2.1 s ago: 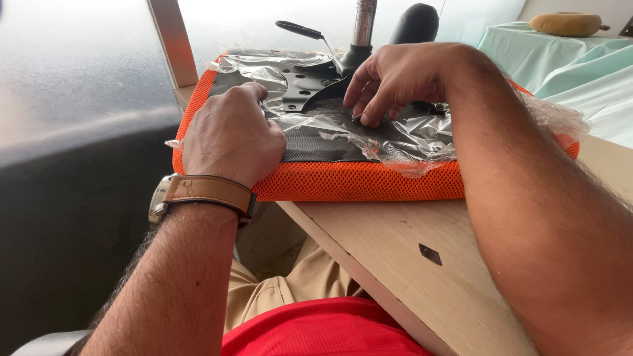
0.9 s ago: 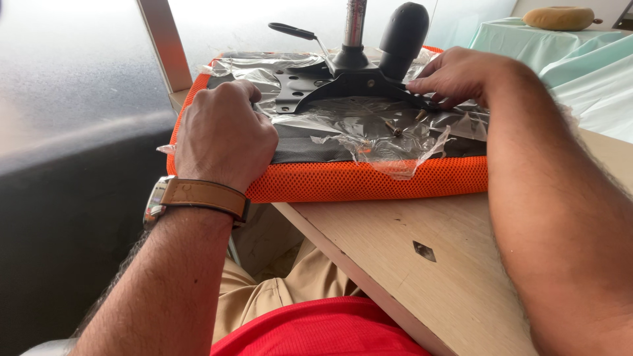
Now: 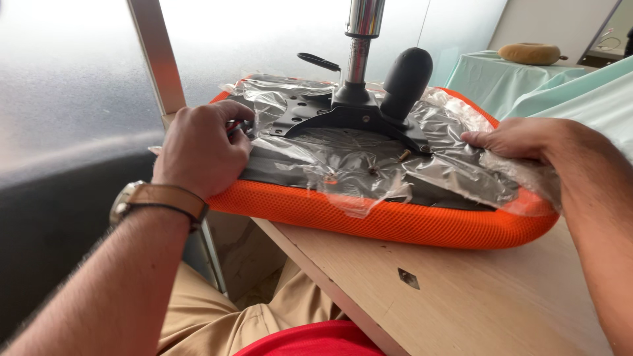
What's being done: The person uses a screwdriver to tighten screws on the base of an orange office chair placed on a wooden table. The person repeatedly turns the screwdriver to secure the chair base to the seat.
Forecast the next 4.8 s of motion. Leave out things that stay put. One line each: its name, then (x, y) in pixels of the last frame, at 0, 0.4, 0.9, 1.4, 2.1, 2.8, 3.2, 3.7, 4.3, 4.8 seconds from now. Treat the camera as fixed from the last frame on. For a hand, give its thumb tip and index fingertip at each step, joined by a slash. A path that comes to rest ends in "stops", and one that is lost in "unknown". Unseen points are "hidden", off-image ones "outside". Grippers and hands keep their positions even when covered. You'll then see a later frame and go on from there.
orange office chair seat with black base: (358, 156) (358, 158) (348, 156) (335, 155) (338, 154) (352, 158) (343, 159) (332, 162) (339, 166) (339, 166)
red and black screwdriver: (235, 127) (241, 140) (229, 131) (219, 123) (245, 122) (237, 120) (233, 119) (219, 127) (244, 42) (270, 61)
left hand: (242, 131)/(252, 114) (244, 144)/(263, 125) (245, 138)/(269, 130) (223, 128)/(244, 117) (237, 143)/(255, 138) (244, 143)/(263, 139) (222, 130)/(239, 129) (214, 151)/(240, 119) (251, 37)/(254, 23) (259, 29)/(264, 32)
right hand: (462, 139)/(485, 164) (470, 108)/(468, 137) (476, 119)/(466, 133) (455, 115)/(493, 111) (486, 124)/(493, 111) (468, 131)/(491, 136) (459, 163)/(492, 166) (409, 118)/(459, 122) (399, 40)/(398, 38) (275, 102)/(268, 90)

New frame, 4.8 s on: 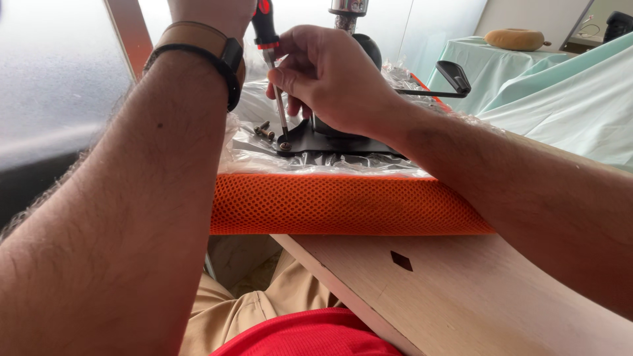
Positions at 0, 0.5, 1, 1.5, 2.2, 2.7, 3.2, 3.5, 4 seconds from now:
red and black screwdriver: (265, 32) (278, 45) (280, 46) (291, 56) (282, 99) (282, 94) (283, 81) stops
left hand: outside/(258, 2) outside/(278, 13) outside/(292, 15) (301, 1)/(300, 24) (294, 1)/(285, 15) (293, 2)/(290, 23) (288, 1)/(287, 23) (290, 1)/(289, 23) (292, 2)/(292, 25)
right hand: (271, 72)/(263, 60) (274, 78)/(268, 64) (278, 84)/(273, 77) (286, 91)/(281, 91) (278, 106)/(278, 118) (280, 107)/(283, 121) (283, 109)/(281, 119) stops

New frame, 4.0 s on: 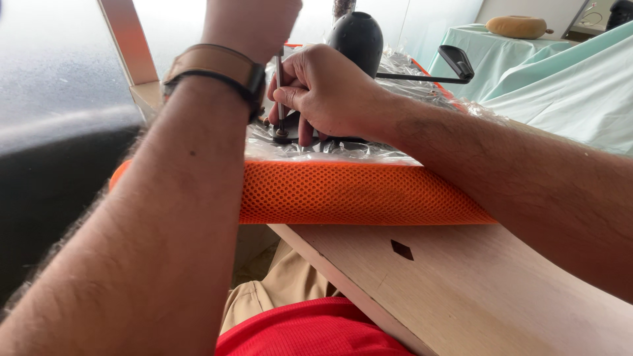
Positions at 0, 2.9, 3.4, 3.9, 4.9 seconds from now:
red and black screwdriver: (279, 64) (272, 38) (268, 37) (279, 31) (286, 28)
right hand: (274, 97)/(274, 105) (252, 5)/(249, 19) (251, 17)/(255, 25) (249, 19)/(257, 24) (254, 23)/(262, 33)

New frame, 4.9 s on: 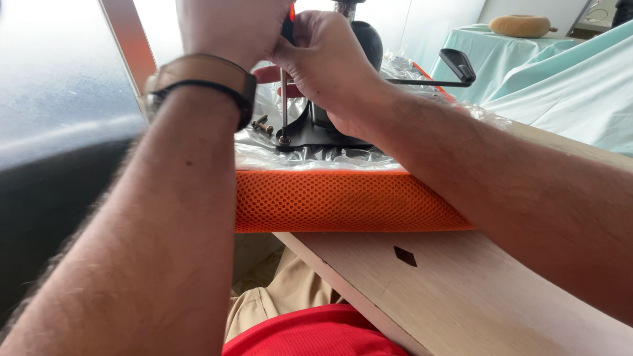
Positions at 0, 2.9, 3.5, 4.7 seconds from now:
red and black screwdriver: (287, 38) (284, 52) (277, 75) (288, 34)
right hand: (256, 33)/(264, 43) (256, 32)/(258, 59) (260, 35)/(258, 49) (269, 36)/(262, 49)

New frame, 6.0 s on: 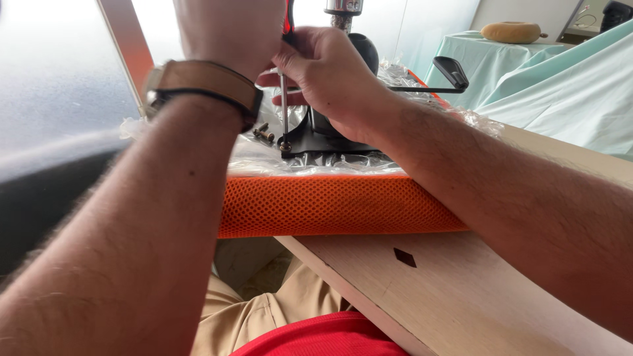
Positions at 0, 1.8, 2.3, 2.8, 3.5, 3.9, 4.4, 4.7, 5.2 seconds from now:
red and black screwdriver: (287, 42) (281, 48) (285, 44) (290, 39) (287, 36) (282, 38) (276, 53) (284, 46) (293, 44)
small brass-colored screw: (286, 146) (290, 142) (290, 143) (291, 147) (292, 150) (296, 149) (294, 147) (300, 148) (300, 148)
right hand: (270, 39)/(265, 49) (264, 28)/(288, 12) (280, 24)/(278, 13) (268, 28)/(276, 24) (267, 37)/(281, 32) (273, 31)/(269, 34) (271, 47)/(279, 41) (265, 72)/(279, 47) (275, 63)/(273, 48)

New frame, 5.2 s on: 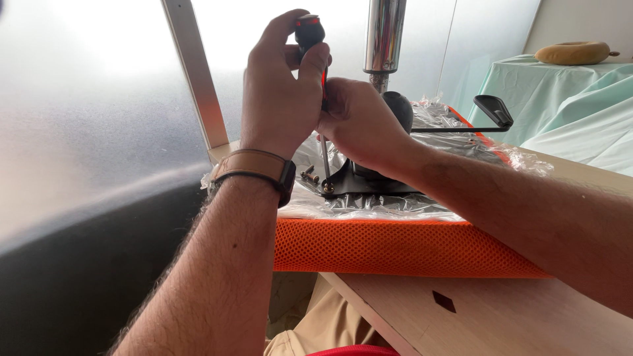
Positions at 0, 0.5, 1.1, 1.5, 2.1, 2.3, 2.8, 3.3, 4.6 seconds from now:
red and black screwdriver: (321, 101) (317, 105) (321, 100) (322, 93) (315, 88) (317, 96) (311, 86) (321, 95) (322, 88)
left hand: (322, 50)/(308, 18) (324, 37)/(310, 11) (333, 42)/(297, 21) (328, 42)/(304, 18) (314, 30)/(309, 17) (326, 31)/(297, 14) (302, 9)/(306, 19) (330, 22)/(309, 20) (327, 29)/(327, 25)
right hand: (306, 116)/(305, 104) (310, 115)/(304, 107) (300, 118)/(308, 94) (305, 110)/(302, 96) (304, 105)/(308, 92) (302, 112)/(313, 88) (300, 104)/(308, 93) (294, 120)/(321, 83) (300, 101)/(314, 85)

